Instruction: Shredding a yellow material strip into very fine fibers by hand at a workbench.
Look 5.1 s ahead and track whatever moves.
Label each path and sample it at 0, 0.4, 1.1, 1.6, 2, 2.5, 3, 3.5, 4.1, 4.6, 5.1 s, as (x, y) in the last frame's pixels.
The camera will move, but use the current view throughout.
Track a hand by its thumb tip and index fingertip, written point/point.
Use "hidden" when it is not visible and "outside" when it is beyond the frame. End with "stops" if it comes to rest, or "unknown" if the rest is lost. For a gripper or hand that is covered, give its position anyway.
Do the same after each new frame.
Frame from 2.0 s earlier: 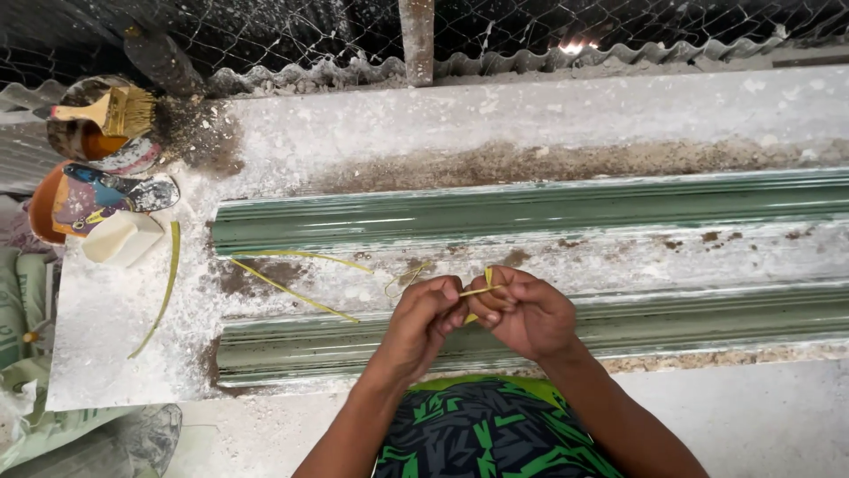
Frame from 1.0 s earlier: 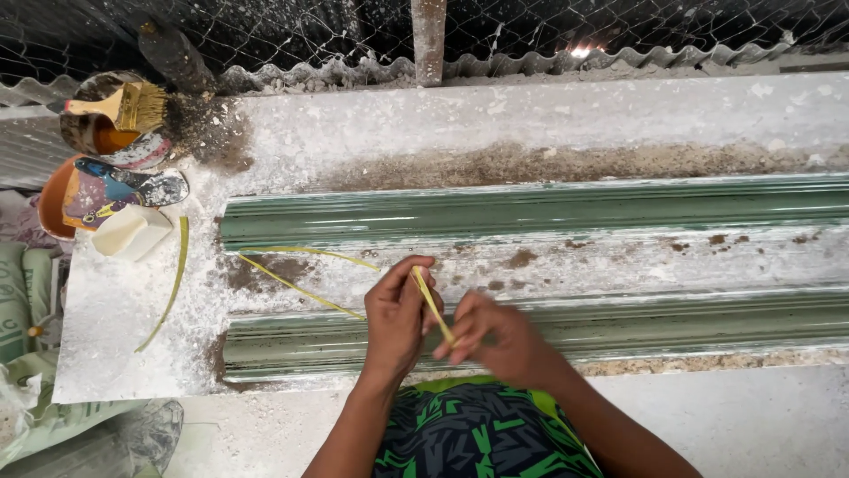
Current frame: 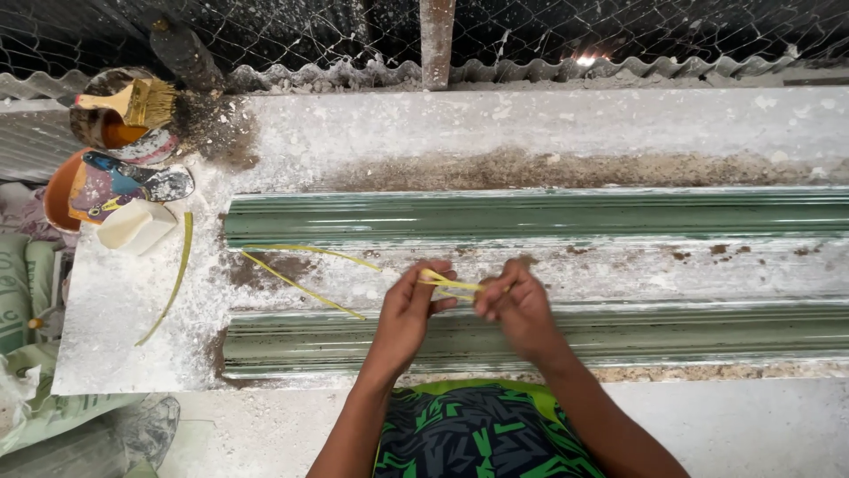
yellow strip: (451, 283) (483, 298) (476, 306) (429, 296) (447, 304) (428, 302) (408, 279) (417, 277) hidden hidden hidden
yellow strip: (316, 250) (316, 250) (316, 250) (316, 250) (316, 250) (316, 250) (316, 250) (309, 270) (504, 282) (491, 288) (489, 292)
left hand: (426, 275)/(434, 259) (483, 337)/(489, 338) (478, 340)/(486, 347) (412, 269)/(401, 255) (437, 318)/(443, 321) (415, 308)/(406, 309) (390, 287)/(386, 292) (369, 282)/(376, 265) (477, 328)/(478, 319) (469, 291)/(471, 285) (474, 296)/(460, 296)
right hand: (488, 289)/(498, 294) (506, 273)/(509, 279) (495, 280)/(501, 285) (460, 316)/(471, 314) (470, 285)/(474, 292) (453, 281)/(456, 289) (484, 268)/(478, 261) (479, 286)/(466, 288) (514, 254)/(500, 267) (492, 274)/(470, 282) (489, 280)/(466, 288)

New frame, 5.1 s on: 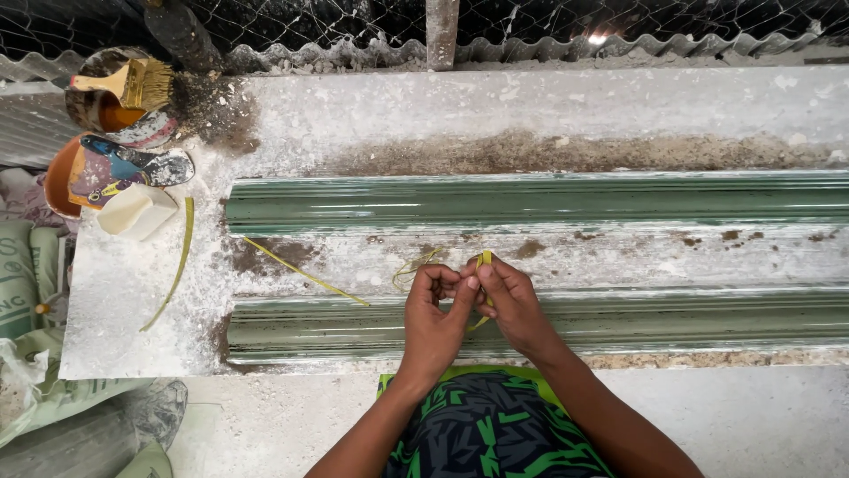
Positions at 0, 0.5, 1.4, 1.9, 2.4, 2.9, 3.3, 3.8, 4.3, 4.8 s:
yellow strip: (484, 276) (495, 317) (484, 339) (445, 327) (382, 337) (366, 307) (369, 267) (361, 254) (337, 342) (347, 329)
left hand: (472, 282)/(457, 282) (434, 276)/(443, 275) (406, 294)/(415, 297) (201, 382)/(207, 372) (299, 348)/(281, 327) (352, 316)/(364, 288) (361, 276)/(359, 273) (374, 308)/(365, 297) (397, 365)/(393, 375) (386, 291)/(390, 296)
right hand: (487, 266)/(464, 275) (483, 287)/(469, 306) (470, 315)/(462, 337) (443, 298)/(437, 315) (388, 305)/(388, 318) (401, 311)/(395, 304) (374, 280)/(358, 264) (393, 266)/(384, 266) (421, 353)/(415, 354) (389, 298)/(394, 295)

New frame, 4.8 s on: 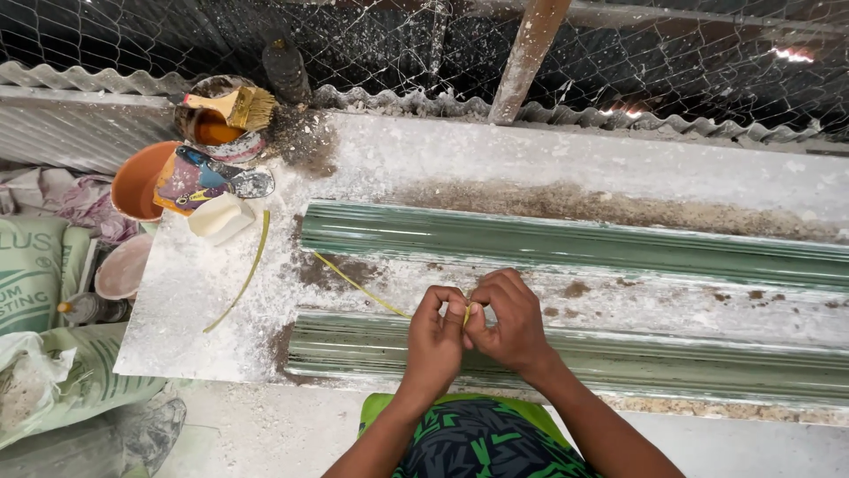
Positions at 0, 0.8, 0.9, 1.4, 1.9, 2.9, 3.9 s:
yellow strip: (467, 316) (470, 300) (469, 293) (466, 304) (453, 294) (464, 302) (472, 322)
left hand: (463, 300)/(464, 305) (459, 299)/(466, 297) (465, 305)/(465, 290) (459, 309)/(466, 305) (450, 300)/(456, 301) (461, 309)/(460, 292) (439, 319)/(441, 346)
right hand: (470, 305)/(476, 302) (470, 304)/(482, 301) (471, 298)/(482, 295) (469, 297)/(465, 292) (462, 305)/(461, 294) (473, 303)/(472, 298) (499, 332)/(502, 331)

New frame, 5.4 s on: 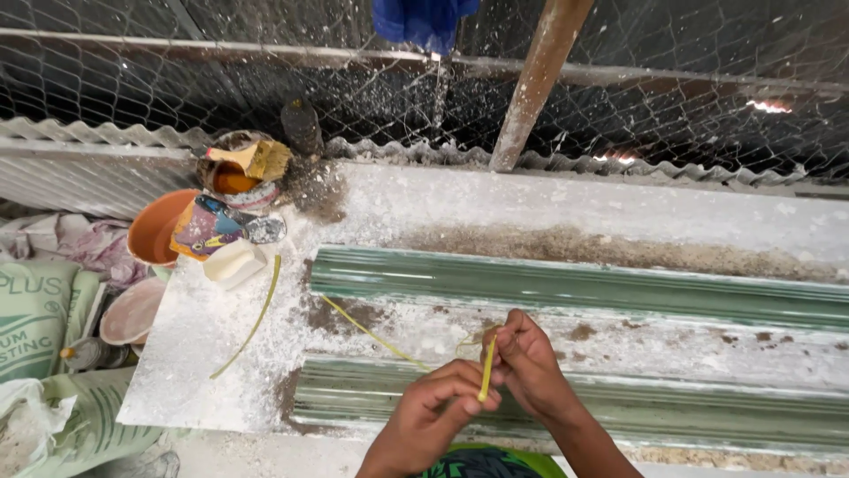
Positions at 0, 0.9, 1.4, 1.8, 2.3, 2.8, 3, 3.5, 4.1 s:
yellow strip: (487, 369) (490, 370) (451, 355) (490, 358) (464, 363) (461, 337) (450, 335) hidden hidden
yellow strip: (374, 337) (374, 337) (374, 337) (374, 337) (374, 337) (374, 337) (374, 337) (363, 315) (545, 322)
left hand: (480, 404)/(489, 408) (495, 403)/(495, 402) (436, 320)/(425, 314) (483, 380)/(486, 386) (455, 358)/(450, 353) (437, 346)/(441, 348) (409, 340)/(403, 335) (359, 347)/(369, 329) (506, 363)/(502, 357)
right hand: (505, 334)/(506, 339) (509, 348)/(513, 350) (477, 373)/(490, 374) (515, 340)/(515, 344) (502, 364)/(505, 367) (512, 349)/(510, 337) (519, 353)/(514, 341) (501, 350)/(492, 344) (509, 330)/(495, 335)

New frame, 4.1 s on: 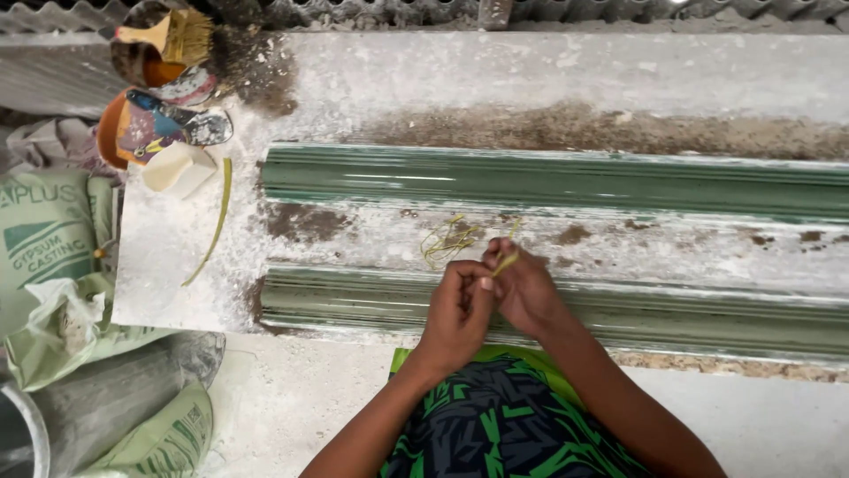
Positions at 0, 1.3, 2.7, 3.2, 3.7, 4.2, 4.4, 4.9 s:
yellow strip: (505, 260) (494, 274) (519, 265) (510, 254) (475, 302) (492, 306) (500, 307) (520, 312)
left hand: (491, 286)/(488, 279) (476, 284)/(473, 293) (475, 276)/(473, 275) (488, 293)/(487, 286) (509, 339)/(515, 336) (513, 351)/(528, 345) (514, 348)/(529, 340) (501, 300)/(507, 302)
right hand: (509, 242)/(492, 249) (501, 248)/(476, 245) (485, 269)/(463, 263) (498, 262)/(486, 257) (508, 326)/(511, 328) (513, 335)/(504, 336) (516, 331)/(509, 333) (507, 303)/(513, 298)

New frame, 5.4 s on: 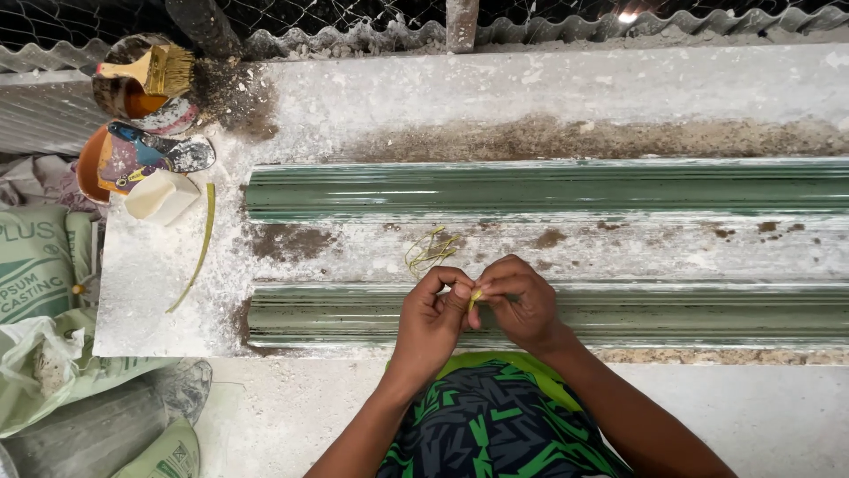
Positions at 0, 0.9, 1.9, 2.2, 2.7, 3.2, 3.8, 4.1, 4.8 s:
yellow strip: (475, 296) (467, 279) (471, 278) (478, 281) (482, 286) (507, 272) (489, 289) (475, 280) (440, 286)
left hand: (468, 286)/(473, 287) (459, 285)/(465, 282) (469, 286)/(472, 282) (480, 284)/(478, 290) (487, 290)/(486, 283) (481, 289)/(491, 286) (459, 288)/(453, 313) (463, 288)/(475, 282) (431, 263)/(441, 253)
right hand: (479, 295)/(490, 287) (479, 285)/(476, 280) (479, 288)/(478, 281) (487, 284)/(487, 279) (495, 283)/(495, 278) (488, 283)/(479, 260) (520, 283)/(521, 299) (494, 272)/(474, 273) (470, 312)/(485, 316)

